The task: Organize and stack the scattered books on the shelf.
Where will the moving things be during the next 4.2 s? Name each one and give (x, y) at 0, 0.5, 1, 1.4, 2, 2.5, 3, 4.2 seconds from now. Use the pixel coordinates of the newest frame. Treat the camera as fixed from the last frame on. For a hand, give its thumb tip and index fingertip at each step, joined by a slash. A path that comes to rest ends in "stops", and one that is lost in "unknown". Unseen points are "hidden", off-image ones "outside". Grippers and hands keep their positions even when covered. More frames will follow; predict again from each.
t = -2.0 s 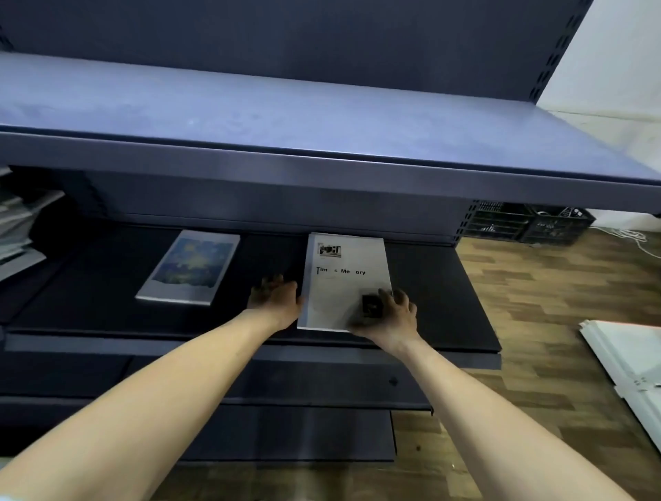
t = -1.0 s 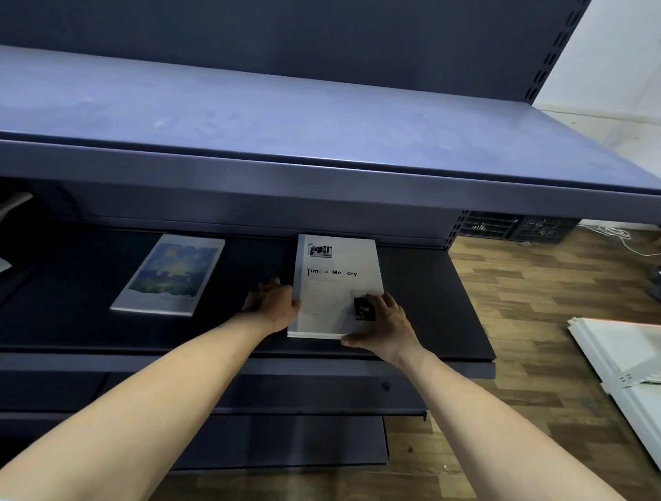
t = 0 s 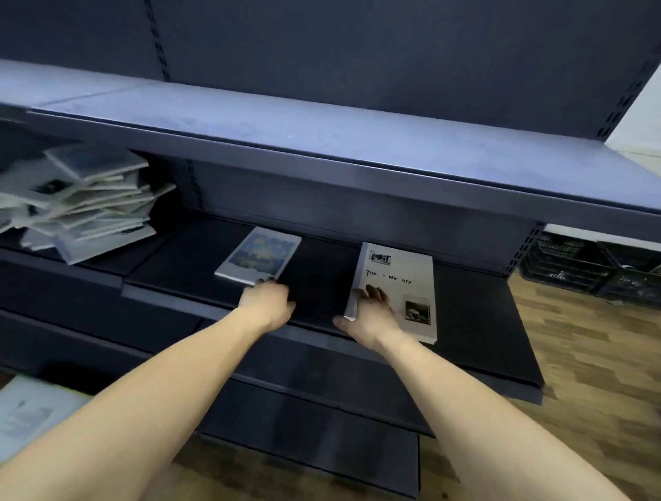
small blue frosted-cover notebook: (96, 160) (96, 160) (96, 160) (96, 160) (96, 160) (97, 171) (127, 187) (238, 262)
left hand: (293, 298)/(283, 296) (181, 292)/(173, 275) (34, 291)/(28, 278) outside (26, 188)/(37, 181) (34, 166)/(38, 170) (51, 173)/(62, 165) (160, 238)/(172, 221)
right hand: (334, 316)/(353, 287) (226, 299)/(248, 271) (91, 300)/(122, 265) (44, 260)/(69, 239) (67, 182)/(85, 164) (64, 163)/(89, 153) (100, 181)/(123, 197) (233, 276)/(240, 278)

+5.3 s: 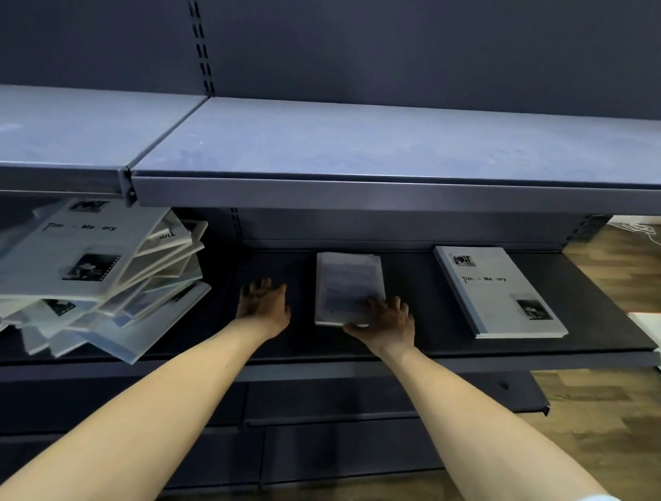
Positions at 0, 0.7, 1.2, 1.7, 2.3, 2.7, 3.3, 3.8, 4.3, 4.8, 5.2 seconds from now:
white Time Memory notebook: (77, 246) (77, 246) (77, 246) (77, 246) (120, 237) (118, 248) (166, 234) (250, 249) (351, 287) (467, 327) (509, 340)
left hand: (287, 303)/(282, 283) (282, 299)/(277, 282) (260, 276)/(255, 260) (177, 248)/(177, 228) (36, 260)/(35, 256) outside (47, 258)/(45, 242) (133, 250)/(137, 232) (257, 291)/(253, 263) (372, 334)/(365, 309) (420, 337)/(412, 314)
right hand: (345, 324)/(366, 300) (345, 322)/(361, 296) (308, 295)/(339, 270) (221, 260)/(247, 234) (100, 255)/(139, 249) (112, 248)/(157, 257) (184, 233)/(193, 233) (281, 256)/(288, 256) (407, 303)/(406, 298) (539, 357)/(520, 349) (584, 370)/(564, 364)

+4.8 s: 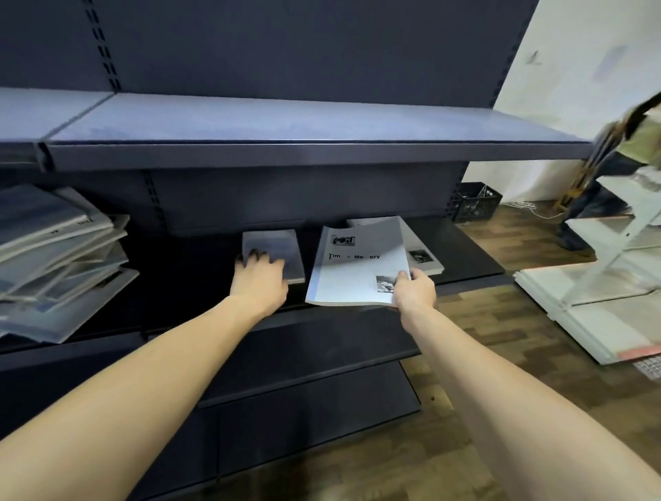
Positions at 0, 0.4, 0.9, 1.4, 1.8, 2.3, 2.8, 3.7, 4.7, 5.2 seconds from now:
white Time Memory notebook: (359, 264) (391, 271) (402, 258) (400, 253) (394, 247) stops
left hand: (284, 277)/(279, 262) (325, 277)/(320, 263) (350, 262)/(344, 251) (354, 255)/(345, 242) (365, 252)/(355, 240) (369, 252)/(359, 243) (368, 251)/(357, 241) (295, 266)/(278, 261) (66, 367)/(37, 357) outside
right hand: (407, 274)/(397, 273) (440, 281)/(430, 281) (443, 257)/(436, 259) (428, 249)/(432, 249) (424, 252)/(424, 245) (426, 261)/(425, 245) (421, 246)/(422, 237) (320, 256)/(316, 247) (129, 337)/(139, 315) (62, 303)/(74, 285)

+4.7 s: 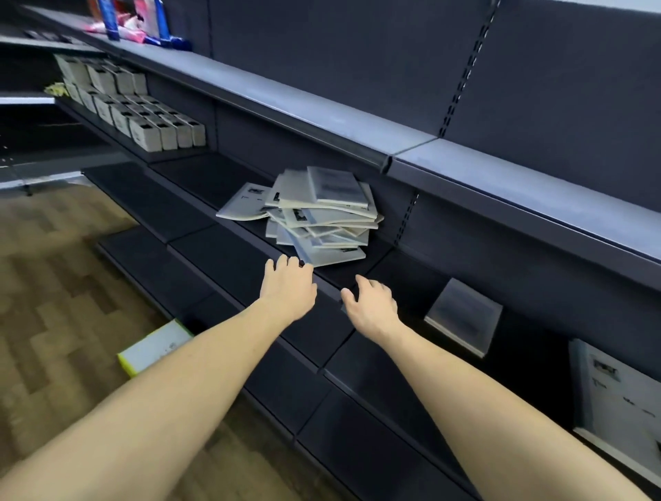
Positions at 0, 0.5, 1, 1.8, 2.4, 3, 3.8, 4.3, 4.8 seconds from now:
small blue frosted-cover notebook: (337, 186) (337, 186) (337, 186) (342, 193) (358, 214) (402, 262) (446, 298) (474, 320) (467, 313)
left hand: (314, 281)/(306, 266) (293, 236)/(286, 229) (301, 212)/(294, 202) (289, 200)/(297, 190) (306, 207)/(307, 201) (349, 243)/(351, 234) (416, 290)/(415, 275) (430, 304)/(427, 289) (433, 297)/(429, 284)
right hand: (348, 289)/(358, 281) (328, 246)/(337, 240) (338, 206)/(352, 194) (326, 195)/(364, 215) (360, 231)/(371, 229) (412, 289)/(420, 283) unknown

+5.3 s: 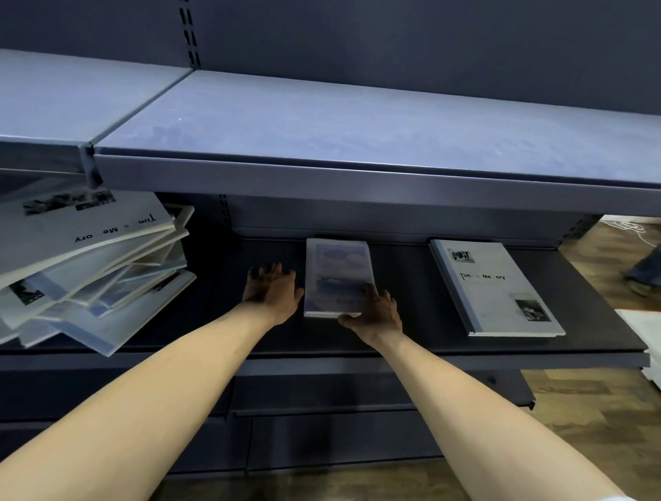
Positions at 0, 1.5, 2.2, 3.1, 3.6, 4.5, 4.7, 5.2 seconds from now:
white notebook with photo collage: (67, 227) (67, 227) (67, 227) (85, 229) (105, 228) (148, 235) (135, 238) (147, 254)
left hand: (300, 287)/(289, 272) (197, 309)/(182, 278) outside outside outside outside outside outside
right hand: (339, 316)/(362, 286) (228, 305)/(248, 263) (44, 272)/(69, 234) (15, 266)/(60, 226) (65, 260)/(162, 244) (144, 258)/(168, 258) (115, 260)/(138, 271) (160, 284)/(178, 251)

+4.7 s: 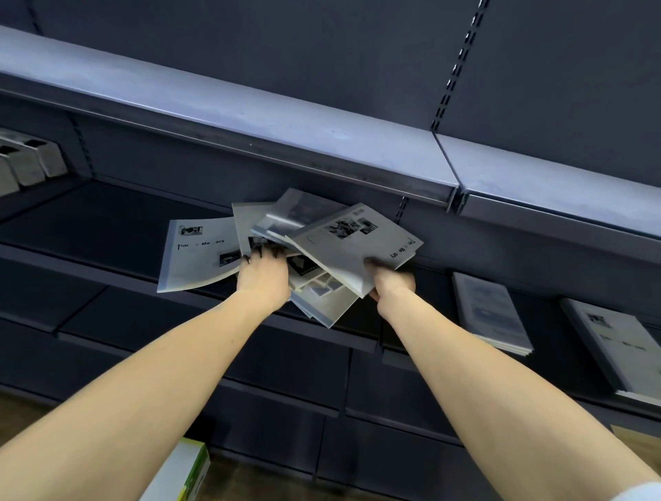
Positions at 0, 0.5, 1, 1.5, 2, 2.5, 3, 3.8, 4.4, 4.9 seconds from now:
white notebook with photo collage: (354, 244) (364, 259) (378, 270) (379, 277) (432, 293) (516, 325) (580, 354) (653, 360) (642, 362) (628, 355)
left hand: (278, 279)/(274, 253) (286, 291)/(283, 268) (304, 300)/(304, 275) (300, 315)/(301, 288) (355, 332)/(356, 301) (433, 332)/(438, 305) (487, 342)/(500, 316) (593, 366)/(588, 332) (597, 362)/(592, 331) (586, 351)/(580, 327)
right hand: (368, 258)/(377, 270) (401, 283)/(407, 261) (421, 291)/(420, 279) (423, 296)/(422, 285) (495, 314)/(486, 301) (586, 358)/(575, 344) (660, 394)/(655, 386) outside outside outside

